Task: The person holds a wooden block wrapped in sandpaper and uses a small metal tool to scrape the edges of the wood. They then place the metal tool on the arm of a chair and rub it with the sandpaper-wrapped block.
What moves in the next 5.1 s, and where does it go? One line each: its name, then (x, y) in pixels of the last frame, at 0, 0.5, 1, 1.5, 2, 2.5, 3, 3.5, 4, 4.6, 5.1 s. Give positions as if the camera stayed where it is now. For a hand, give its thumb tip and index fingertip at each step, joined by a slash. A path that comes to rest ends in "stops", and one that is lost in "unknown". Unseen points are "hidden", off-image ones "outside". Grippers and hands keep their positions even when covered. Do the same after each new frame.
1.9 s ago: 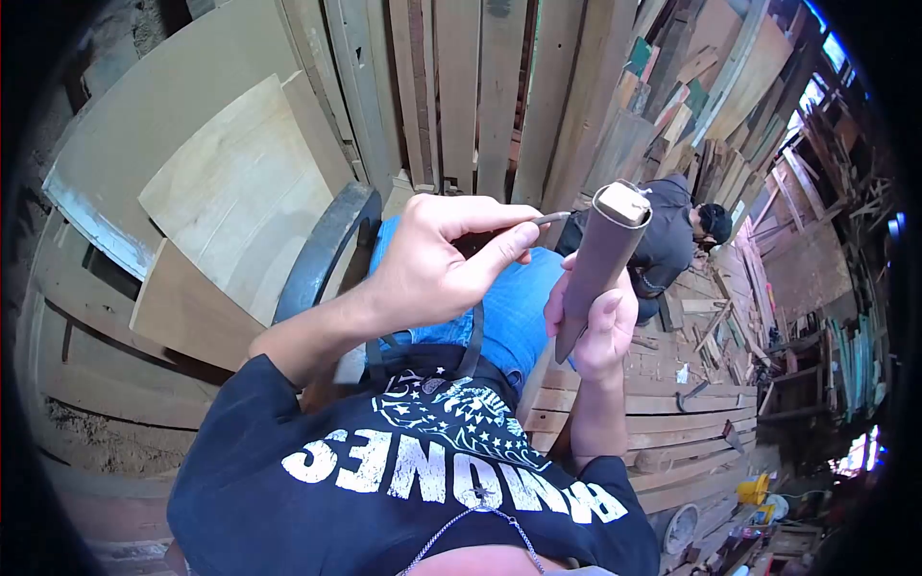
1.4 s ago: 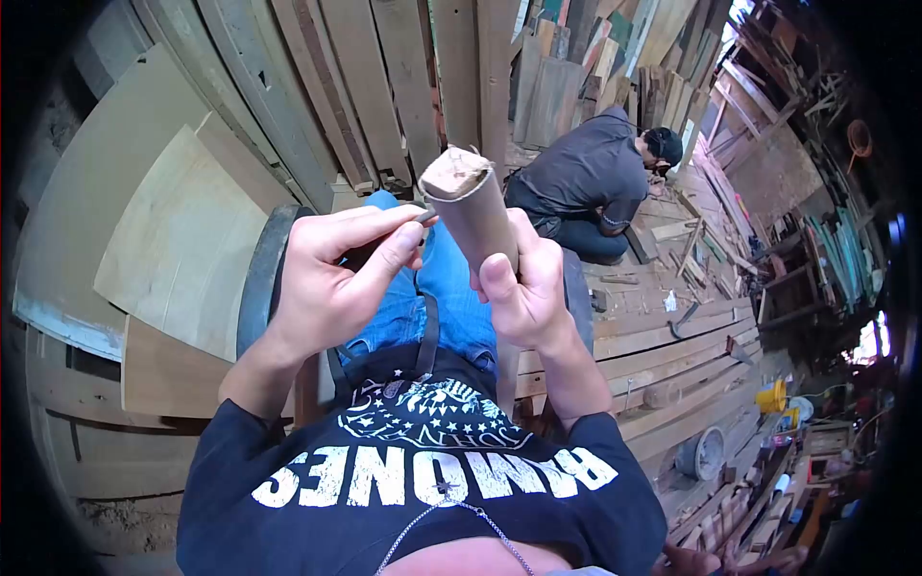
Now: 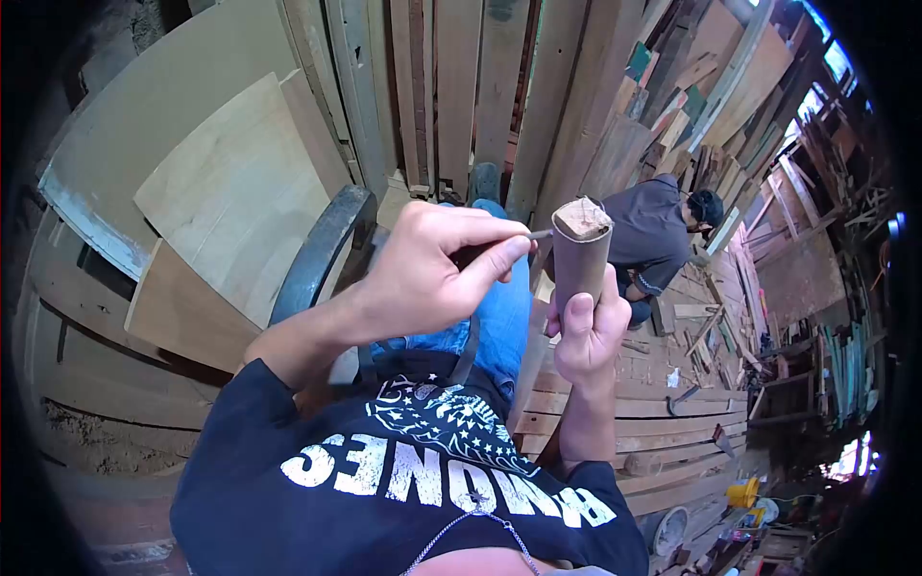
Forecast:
left hand: (516, 248)/(527, 245) (515, 252)/(529, 247) (513, 253)/(527, 244) (510, 250)/(524, 239) (511, 247)/(526, 232) (511, 246)/(523, 229) (510, 235)/(516, 225) (506, 229)/(515, 219) (518, 245)/(526, 228) (522, 253)/(535, 235) (522, 249)/(533, 233)
right hand: (581, 294)/(565, 268) (579, 292)/(563, 274) (580, 299)/(564, 270) (584, 290)/(568, 269) (588, 284)/(568, 266) (587, 280)/(565, 267) (574, 283)/(559, 273) (573, 279)/(560, 272) (562, 279)/(558, 264) (573, 283)/(563, 268) (574, 280)/(567, 267)

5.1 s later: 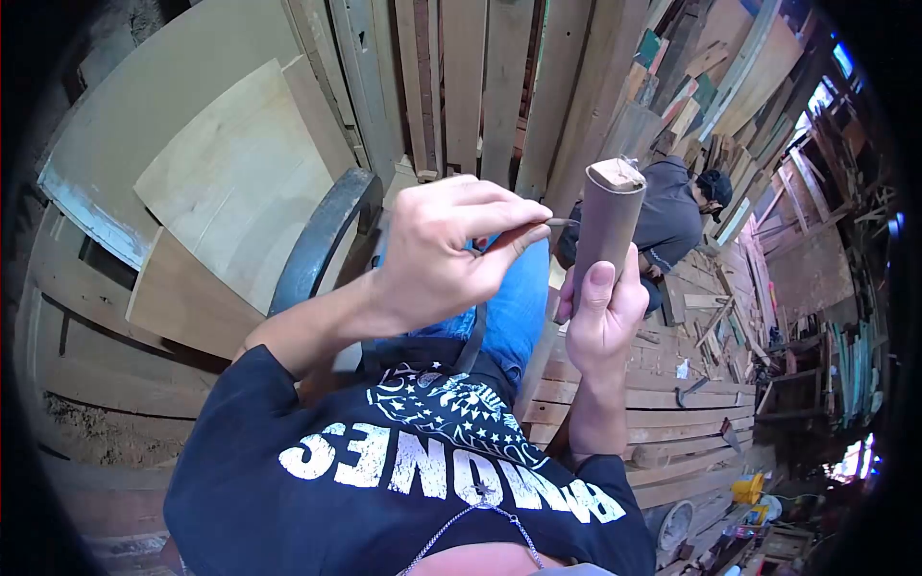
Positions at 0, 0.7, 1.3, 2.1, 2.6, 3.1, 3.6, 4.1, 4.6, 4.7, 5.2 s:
sandpaper-wrapped wooden block: (606, 233) (586, 233) (585, 232) (590, 234) (594, 237) (579, 238) (589, 235) stops
small pointed metal tool: (552, 222) (542, 204) (545, 204) (551, 213) (557, 209) (547, 210) (554, 227) (545, 206) (545, 208) (548, 213) (538, 197)
left hand: (531, 226)/(542, 208) (516, 217)/(536, 195) (505, 225)/(535, 199) (503, 234)/(536, 210) (503, 233)/(539, 209) (497, 220)/(531, 206) (501, 232)/(535, 216) (491, 227)/(528, 206) (504, 229)/(534, 203) (512, 233)/(537, 209) (521, 212)/(526, 195)
right hand: (587, 260)/(579, 247) (567, 261)/(567, 243) (565, 259)/(566, 243) (580, 262)/(569, 249) (585, 265)/(575, 250) (555, 268)/(562, 245) (563, 261)/(567, 244) (579, 264)/(571, 249) (554, 261)/(568, 243) stops

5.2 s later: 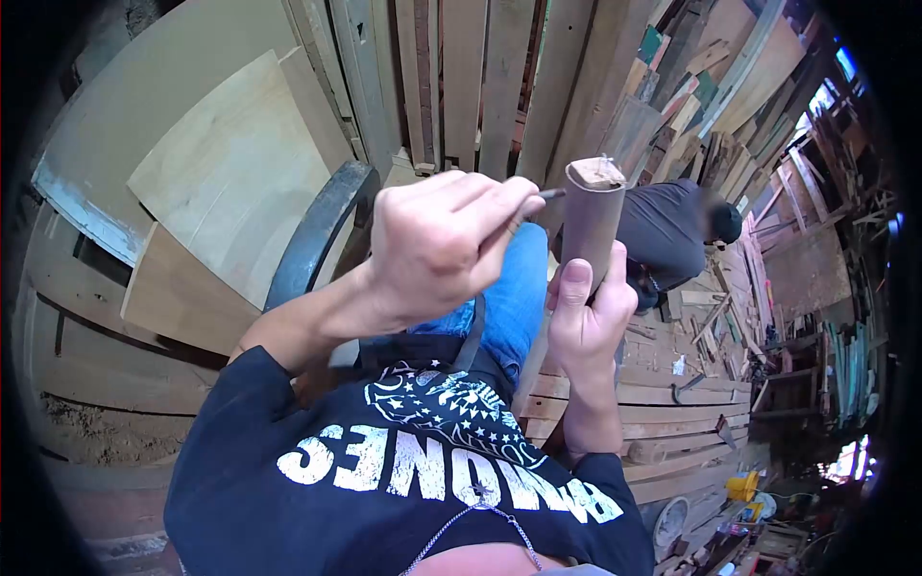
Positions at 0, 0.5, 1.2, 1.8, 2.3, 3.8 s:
small pointed metal tool: (543, 194) (552, 217) (550, 207) (550, 208) (545, 200) (546, 215)
left hand: (525, 210)/(531, 192) (527, 218)/(531, 204) (531, 213)/(523, 203) (528, 211)/(523, 202) (526, 207)/(518, 204) (532, 205)/(522, 228)

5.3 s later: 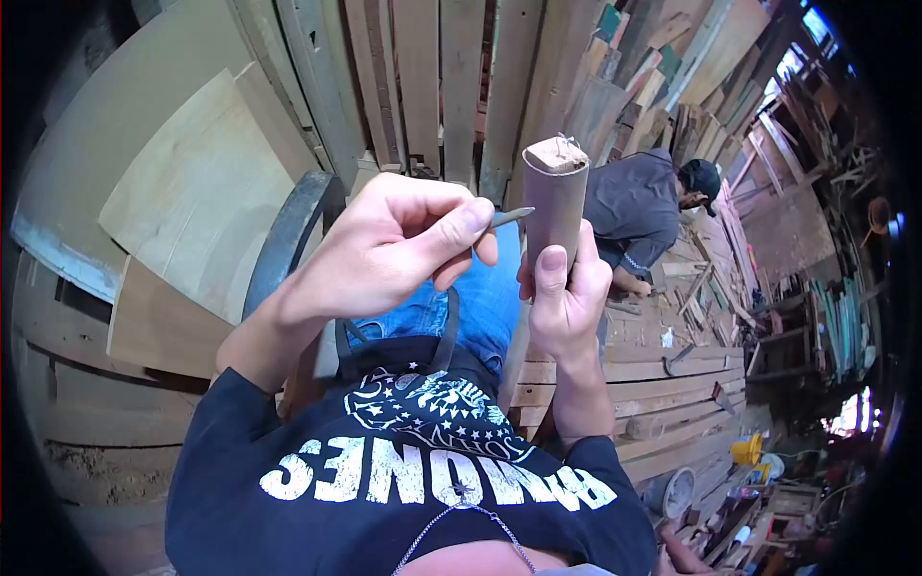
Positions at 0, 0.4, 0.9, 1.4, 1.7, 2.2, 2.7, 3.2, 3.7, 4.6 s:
sandpaper-wrapped wooden block: (553, 216) (571, 227) (618, 234) (612, 244) (624, 251) (624, 255) (625, 257) (621, 257) (620, 260) (587, 260)
small pointed metal tool: (498, 219) (513, 223) (550, 192) (551, 213) (552, 217) (555, 227) (556, 236) (553, 242) (550, 244) (545, 224)
left hand: (493, 208)/(476, 267) (509, 227)/(507, 238) (532, 206)/(542, 193) (532, 226)/(545, 205) (529, 230)/(543, 206) (526, 240)/(552, 211) (520, 249)/(554, 220) (510, 251)/(549, 233) (510, 250)/(542, 238) (506, 229)/(531, 216)
right hand: (536, 243)/(535, 225) (574, 259)/(552, 234) (607, 259)/(585, 237) (591, 275)/(580, 244) (617, 293)/(586, 231) (617, 298)/(586, 234) (615, 298)/(586, 238) (613, 299)/(582, 241) (610, 301)/(584, 242) (554, 301)/(563, 245)

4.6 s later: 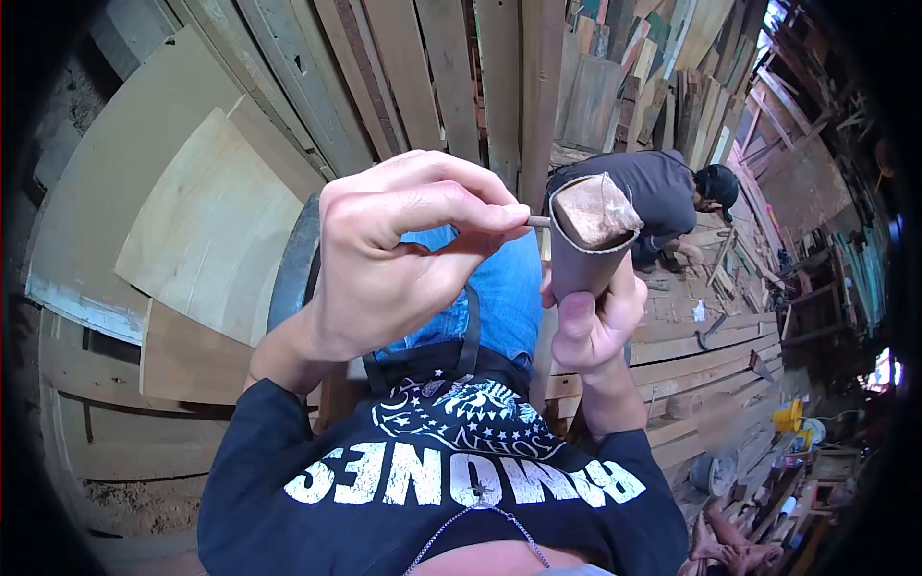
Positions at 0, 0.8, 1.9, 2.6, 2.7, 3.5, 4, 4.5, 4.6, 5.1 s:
sandpaper-wrapped wooden block: (588, 251) (553, 216) (554, 202) (538, 194) (532, 200) (596, 211) (576, 203) (603, 213) (597, 212) (606, 217)
small pointed metal tool: (533, 220) hidden hidden (499, 172) (486, 170) (522, 163) (511, 161) (534, 197) (528, 190) (539, 207)
left hand: (495, 231)/(515, 216) (473, 212)/(509, 188) (484, 220)/(509, 189) (467, 185)/(484, 164) (466, 186)/(480, 157) (497, 181)/(505, 165) (488, 180)/(496, 166) (513, 212)/(523, 192) (510, 208)/(518, 185) (508, 215)/(520, 194)
right hand: (556, 299)/(564, 237) (526, 262)/(554, 219) (522, 245)/(544, 213) (508, 232)/(534, 206) (503, 241)/(531, 209) (562, 248)/(568, 216) (539, 245)/(566, 206) (562, 249)/(576, 215) (561, 251)/(574, 218) (566, 255)/(574, 222)

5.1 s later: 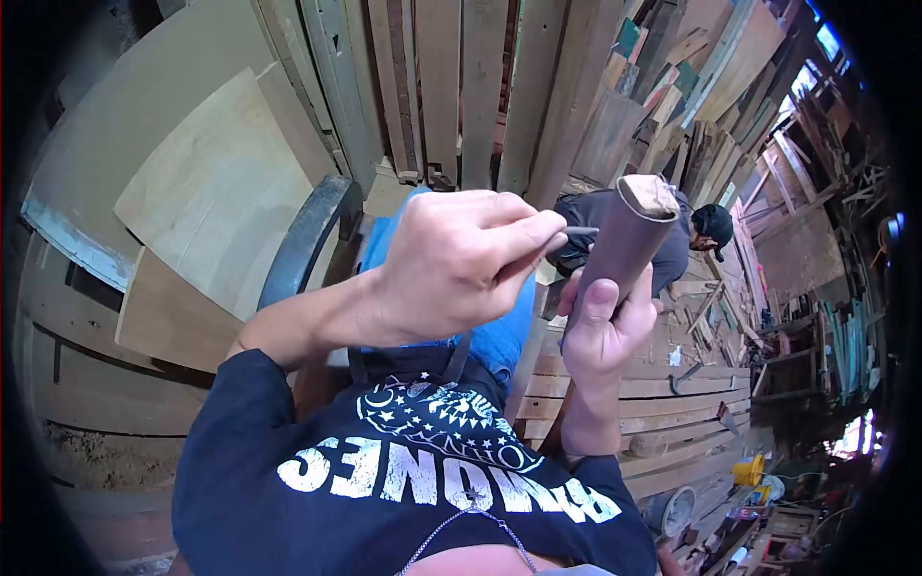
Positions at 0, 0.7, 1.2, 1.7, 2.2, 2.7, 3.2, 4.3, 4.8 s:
sandpaper-wrapped wooden block: (624, 251) (622, 252) (619, 253) (626, 251) (614, 244) (624, 247) (613, 244) (614, 244) (606, 246)
small pointed metal tool: (571, 230) (570, 225) (572, 229) (573, 218) (566, 208) (575, 221) (563, 216) (576, 226) (559, 201)
left hand: (540, 232)/(556, 215) (538, 235)/(559, 208) (531, 240)/(566, 214) (529, 234)/(569, 210) (528, 222)/(562, 198) (522, 232)/(565, 207) (542, 223)/(551, 203) (543, 234)/(560, 213) (530, 212)/(543, 187)
right hand: (584, 279)/(591, 251) (584, 278)/(591, 254) (579, 283)/(588, 253) (590, 280)/(596, 254) (579, 276)/(589, 251) (594, 272)/(591, 258) (584, 276)/(588, 252) (601, 255)/(587, 250) (585, 263)/(579, 252)

